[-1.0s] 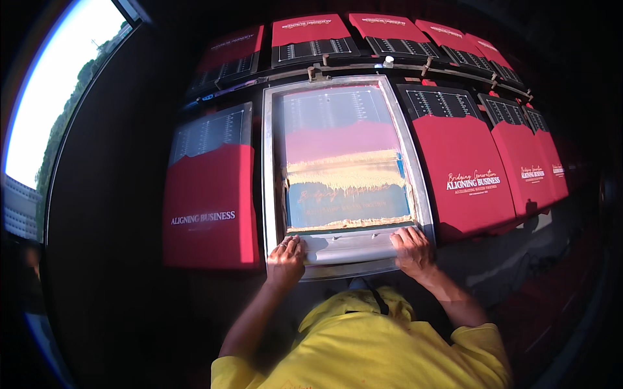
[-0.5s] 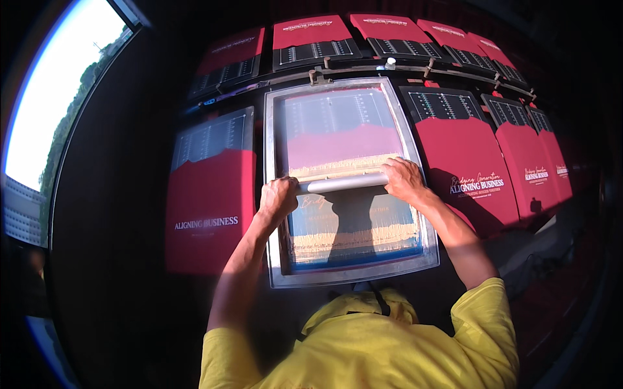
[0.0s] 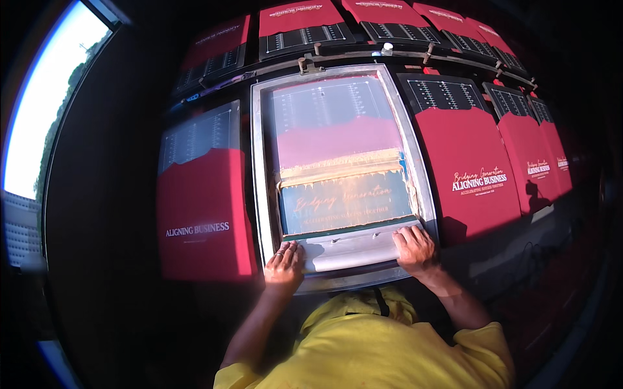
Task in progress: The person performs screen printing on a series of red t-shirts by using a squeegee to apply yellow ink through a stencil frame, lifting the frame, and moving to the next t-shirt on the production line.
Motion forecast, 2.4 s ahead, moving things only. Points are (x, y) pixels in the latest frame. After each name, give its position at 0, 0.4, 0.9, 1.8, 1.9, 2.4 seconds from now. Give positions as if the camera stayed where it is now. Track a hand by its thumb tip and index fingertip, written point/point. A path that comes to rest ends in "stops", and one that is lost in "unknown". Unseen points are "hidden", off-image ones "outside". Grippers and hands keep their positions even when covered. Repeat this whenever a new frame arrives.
aluminium screen printing frame: (341, 170) (341, 170) (341, 170) (340, 163) (340, 164) (325, 169)
metal-handled squeegee: (349, 248) (337, 180) (353, 262) (355, 260) (355, 260) (343, 272)
left hand: (292, 261)/(298, 247) (281, 193)/(286, 188) (301, 272)/(301, 259) (265, 247)/(264, 245) (265, 246)/(264, 245) (245, 252)/(248, 251)
right hand: (403, 240)/(400, 234) (391, 179)/(388, 170) (402, 261)/(400, 252) (433, 209)/(434, 202) (433, 209)/(435, 202) (435, 221)/(432, 213)

